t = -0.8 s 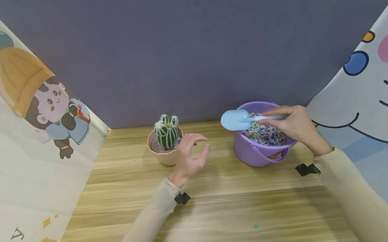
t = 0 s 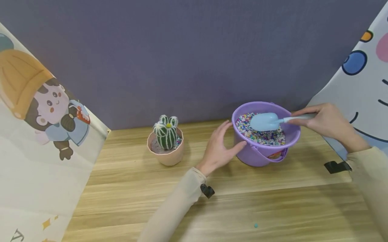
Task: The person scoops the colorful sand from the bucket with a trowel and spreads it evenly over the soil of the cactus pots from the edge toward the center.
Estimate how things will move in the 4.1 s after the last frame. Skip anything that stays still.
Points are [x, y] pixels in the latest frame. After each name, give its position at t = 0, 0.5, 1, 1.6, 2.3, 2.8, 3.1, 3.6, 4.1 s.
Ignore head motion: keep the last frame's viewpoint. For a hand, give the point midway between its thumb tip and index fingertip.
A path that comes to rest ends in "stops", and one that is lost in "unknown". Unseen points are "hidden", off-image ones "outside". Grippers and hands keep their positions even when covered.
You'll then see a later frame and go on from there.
light blue trowel: [278, 122] [285, 124] [276, 125] [278, 122] [274, 120] [268, 121] [262, 121] [253, 117] [246, 119]
left hand: [241, 132] [244, 130] [244, 131] [244, 131] [242, 131] [239, 132] [232, 131] [220, 133] [209, 136]
right hand: [295, 120] [300, 121] [290, 124] [297, 121] [292, 119] [286, 119] [278, 119] [269, 116] [261, 118]

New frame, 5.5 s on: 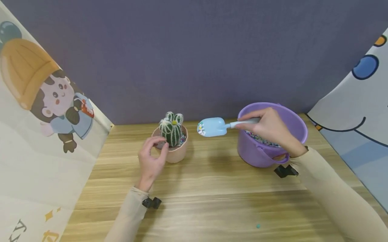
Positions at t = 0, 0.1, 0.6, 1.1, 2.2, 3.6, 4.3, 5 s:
light blue trowel: [225, 126] [222, 126] [213, 129] [205, 129] [202, 129] [205, 129] [217, 124] [244, 119]
left hand: [167, 142] [163, 140] [158, 137] [162, 141] [164, 142] [165, 141] [162, 136] [191, 141]
right hand: [239, 124] [236, 125] [225, 126] [215, 127] [209, 126] [214, 127] [231, 121] [259, 119]

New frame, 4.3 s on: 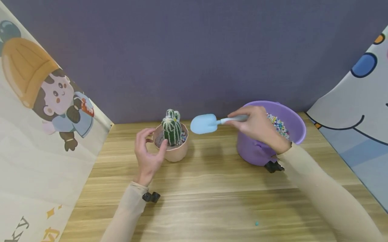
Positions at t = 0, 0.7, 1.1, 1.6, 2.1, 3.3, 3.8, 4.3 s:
light blue trowel: [216, 123] [243, 118] [259, 118] [275, 120] [288, 127] [280, 126] [285, 126] [283, 127]
left hand: [161, 135] [189, 139] [210, 140] [231, 137] [250, 131] stops
right hand: [230, 120] [258, 118] [275, 119] [293, 122] [306, 127] [297, 127] [303, 126] [303, 127]

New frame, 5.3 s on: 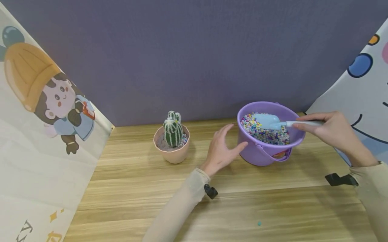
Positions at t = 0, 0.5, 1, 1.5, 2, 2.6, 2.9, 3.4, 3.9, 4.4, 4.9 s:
light blue trowel: [280, 124] [273, 121] [264, 122] [252, 125] [238, 128] [219, 134] [214, 133] [206, 135] [203, 133] stops
left hand: [242, 133] [222, 138] [205, 143] [184, 145] [170, 145] [164, 143] stops
right hand: [299, 124] [293, 122] [284, 122] [271, 124] [253, 127] [233, 133] [227, 131] [217, 133] [213, 130] stops

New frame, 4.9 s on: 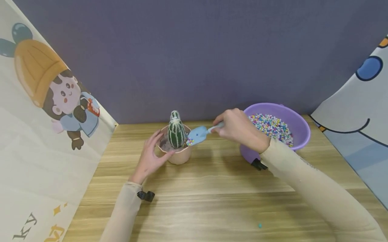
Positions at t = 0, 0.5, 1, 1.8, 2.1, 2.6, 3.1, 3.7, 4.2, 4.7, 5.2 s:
light blue trowel: [206, 132] [207, 132] [206, 132] [208, 133] [211, 133] [220, 131] [234, 128] [256, 123] [276, 120] [287, 129] [299, 129]
left hand: [169, 143] [172, 144] [172, 142] [172, 143] [174, 144] [170, 139] [191, 143] [212, 138] [238, 139] [253, 138] [255, 135]
right hand: [214, 129] [214, 129] [215, 130] [216, 130] [221, 130] [233, 129] [247, 127] [273, 123] [295, 123] [305, 130] [316, 128]

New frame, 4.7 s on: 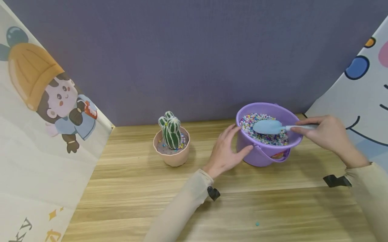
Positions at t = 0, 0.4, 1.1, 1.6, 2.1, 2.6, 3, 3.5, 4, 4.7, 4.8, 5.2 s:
light blue trowel: [281, 128] [294, 127] [276, 130] [280, 128] [284, 126] [284, 123] [281, 123] [275, 122] [266, 123] [251, 125] [248, 126] [237, 129]
right hand: [299, 128] [309, 126] [291, 129] [298, 129] [303, 127] [304, 125] [301, 124] [295, 123] [284, 124] [268, 125] [265, 126] [252, 128]

